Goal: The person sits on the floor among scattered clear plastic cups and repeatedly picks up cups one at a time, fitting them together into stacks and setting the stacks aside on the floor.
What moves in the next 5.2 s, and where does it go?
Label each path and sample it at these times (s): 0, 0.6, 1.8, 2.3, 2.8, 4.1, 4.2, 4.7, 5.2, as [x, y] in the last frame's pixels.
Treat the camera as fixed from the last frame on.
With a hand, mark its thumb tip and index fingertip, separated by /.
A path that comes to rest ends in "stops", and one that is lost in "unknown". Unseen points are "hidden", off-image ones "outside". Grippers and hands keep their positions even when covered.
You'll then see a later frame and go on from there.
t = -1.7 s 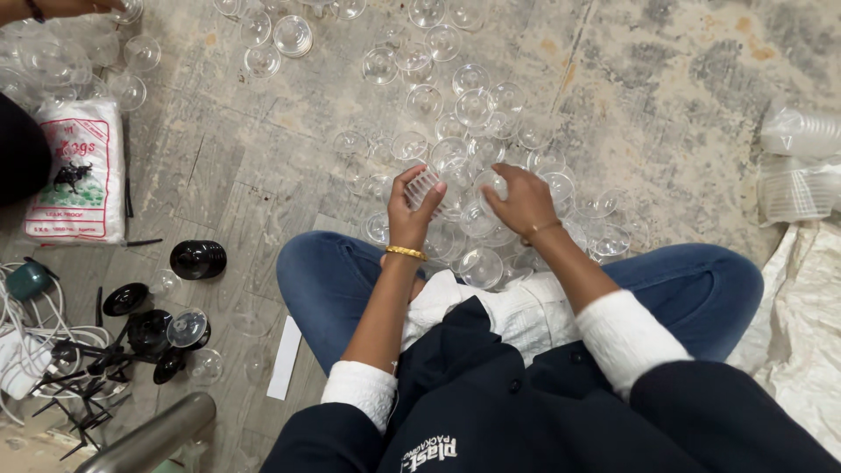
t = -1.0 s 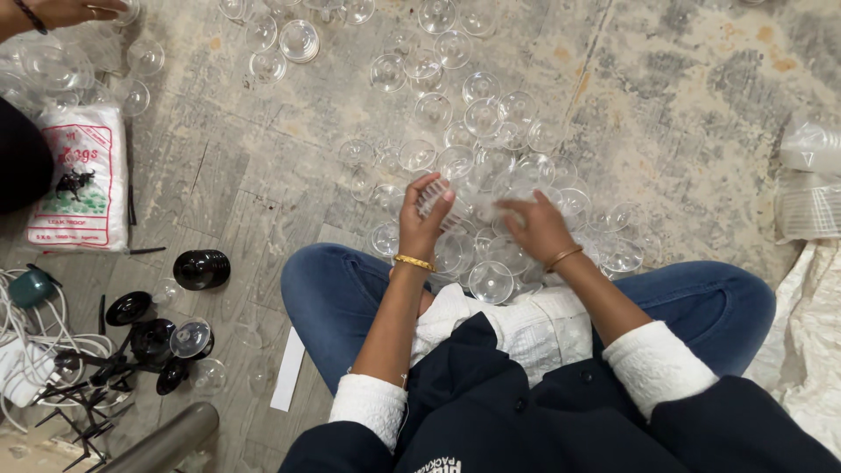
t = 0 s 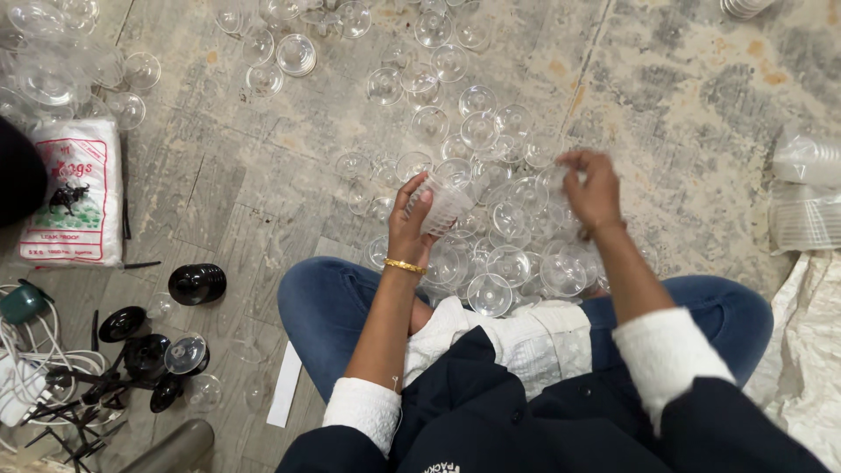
stack of clear plastic cups: [440, 206] [449, 215] [456, 221] [458, 219] [467, 218] [631, 77] outside hidden hidden
clear plastic cup: hidden [553, 169] [494, 188] [499, 191] hidden hidden hidden hidden hidden
left hand: [428, 195]/[426, 176] [444, 204]/[442, 185] [456, 213]/[459, 190] [456, 213]/[459, 190] [456, 212]/[461, 187] [390, 215]/[409, 200] [386, 214]/[402, 201] [419, 188]/[415, 183] [355, 140]/[343, 125]
right hand: [565, 176]/[556, 161] [544, 166]/[548, 152] [499, 184]/[488, 174] [502, 187]/[491, 177] [485, 190]/[470, 171] [626, 101]/[660, 84] [630, 82]/[671, 67] [538, 206]/[549, 182] [525, 113]/[537, 88]

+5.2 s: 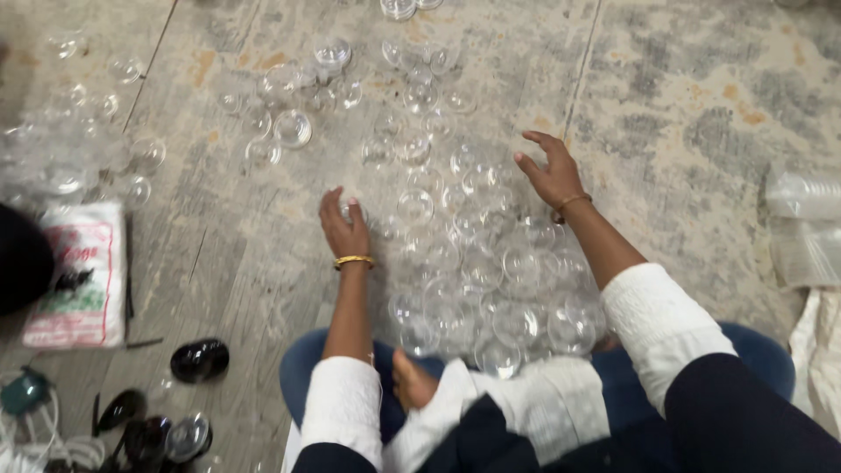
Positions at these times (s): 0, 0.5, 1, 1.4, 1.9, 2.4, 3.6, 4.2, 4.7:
left hand: [353, 195]/[341, 182] [345, 140]/[330, 113] [457, 310]/[462, 296] [459, 75]/[456, 45] [364, 47]/[340, 15] [457, 197]/[459, 176] [388, 227]/[390, 212] [439, 240]/[435, 222] [386, 241]/[385, 226]
right hand: [515, 159]/[526, 135] [440, 98]/[442, 62] [550, 280]/[509, 278] [611, 175]/[591, 183] [612, 209]/[589, 212] [590, 160]/[569, 165] [510, 265]/[508, 240] [527, 257]/[533, 240] [483, 253]/[498, 251]

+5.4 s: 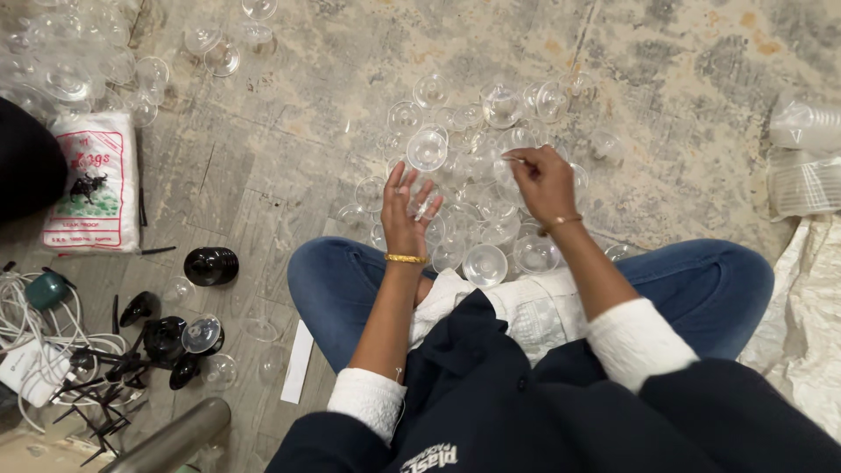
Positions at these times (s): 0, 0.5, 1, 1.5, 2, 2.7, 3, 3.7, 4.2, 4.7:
stack of clear plastic cups: [418, 204] [428, 207] [409, 214] [434, 208] [430, 214] [426, 212] [425, 207] [431, 203] [438, 197] [461, 203]
left hand: [404, 187]/[400, 165] [408, 189]/[418, 176] [386, 193]/[389, 187] [421, 185]/[428, 181] [428, 198]/[421, 190] [430, 194]/[420, 187] [428, 191]/[418, 185] [435, 190]/[424, 182] [452, 194]/[436, 169] [465, 204]/[457, 171]
right hand: [511, 169]/[505, 162] [441, 211]/[434, 195] [435, 164]/[421, 147] [451, 217]/[440, 198] [511, 114]/[505, 84] [508, 141]/[504, 106] [504, 113]/[530, 93] [492, 144]/[490, 116] [479, 186]/[486, 158] [530, 194]/[519, 168]

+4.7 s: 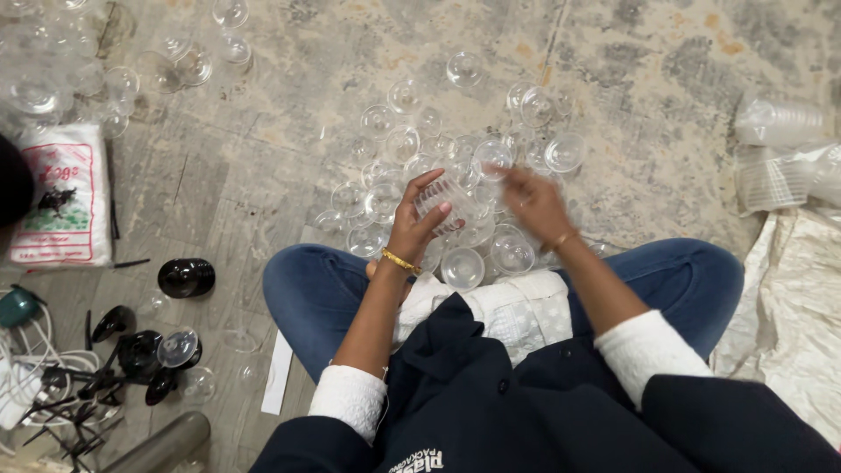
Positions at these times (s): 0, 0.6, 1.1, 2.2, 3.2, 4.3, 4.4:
stack of clear plastic cups: hidden hidden hidden [357, 197] [415, 200] [374, 190] [379, 186]
left hand: [446, 207]/[437, 174] [437, 200]/[433, 177] [427, 196]/[443, 169] [364, 189]/[354, 179] [413, 185]/[407, 163] [345, 172]/[342, 162] [357, 168]/[351, 156]
right hand: [511, 196]/[499, 170] [472, 198]/[468, 174] [447, 232]/[459, 177] [499, 195]/[497, 148] [477, 165]/[481, 152] [480, 274]/[454, 260] [476, 264]/[452, 249]

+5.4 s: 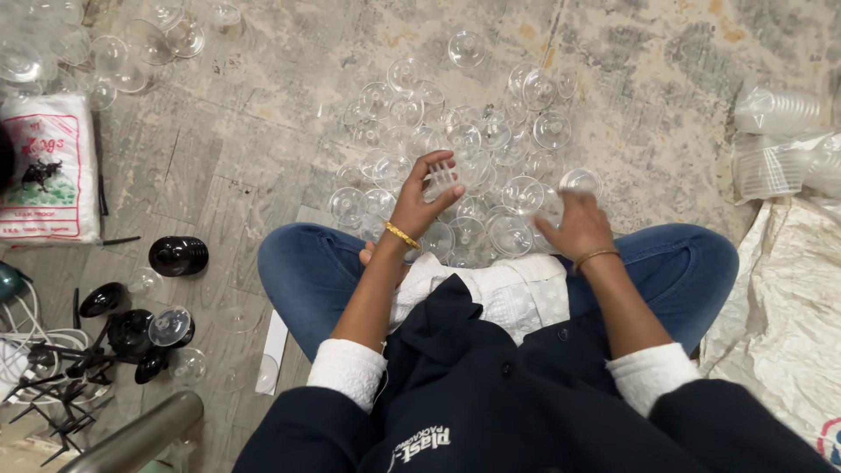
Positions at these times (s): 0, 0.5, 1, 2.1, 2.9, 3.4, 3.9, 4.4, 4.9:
stack of clear plastic cups: [440, 180] [440, 184] [444, 187] [419, 172] [417, 175] [437, 179] [412, 174] [425, 179] [436, 183]
clear plastic cup: [523, 196] [515, 190] [486, 183] hidden hidden hidden hidden hidden hidden
left hand: [461, 192]/[450, 155] [459, 198]/[448, 162] [467, 207]/[458, 167] [441, 182]/[421, 152] [446, 191]/[424, 163] [452, 199]/[438, 167] [429, 186]/[416, 161] [430, 180]/[421, 163] [418, 171]/[427, 162]
right hand: [529, 220]/[548, 189] [519, 180]/[512, 169] [495, 162]/[486, 160] [534, 152]/[550, 143] [463, 183]/[452, 169] [466, 151]/[463, 155] [466, 134]/[453, 127] [469, 181]/[461, 165] [468, 184]/[469, 162]

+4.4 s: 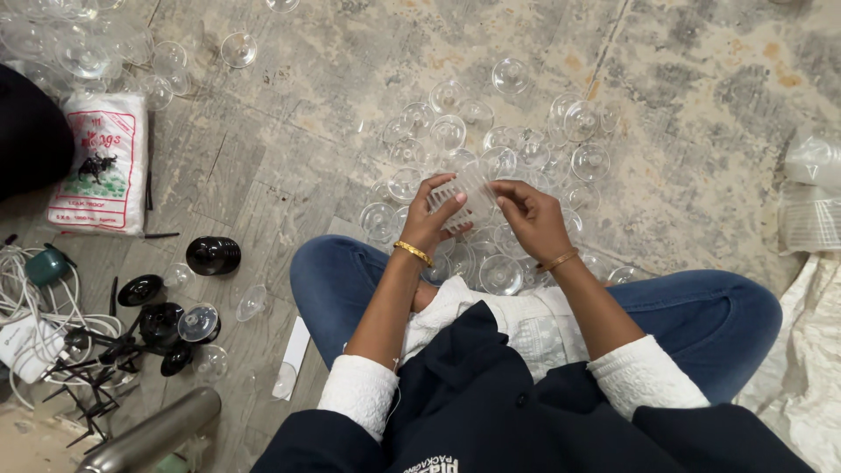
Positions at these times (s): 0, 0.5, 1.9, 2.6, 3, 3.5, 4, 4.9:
stack of clear plastic cups: [460, 201] [470, 206] [636, 204] [790, 22] stops
clear plastic cup: hidden hidden [446, 132] [446, 132] [446, 132] [446, 132] [441, 151] [444, 214]
left hand: [459, 197]/[452, 180] [448, 187]/[458, 179] [426, 177]/[439, 163] [412, 178]/[425, 171] [406, 175]/[417, 170] [377, 181]/[368, 170] [457, 162]/[444, 137] [437, 194]/[438, 178]
right hand: [498, 202]/[492, 185] [497, 204]/[500, 183] [624, 205]/[646, 186] [536, 179]/[553, 144] [536, 196]/[534, 188] [520, 178]/[520, 168] [554, 200]/[556, 191] [459, 215]/[457, 204]

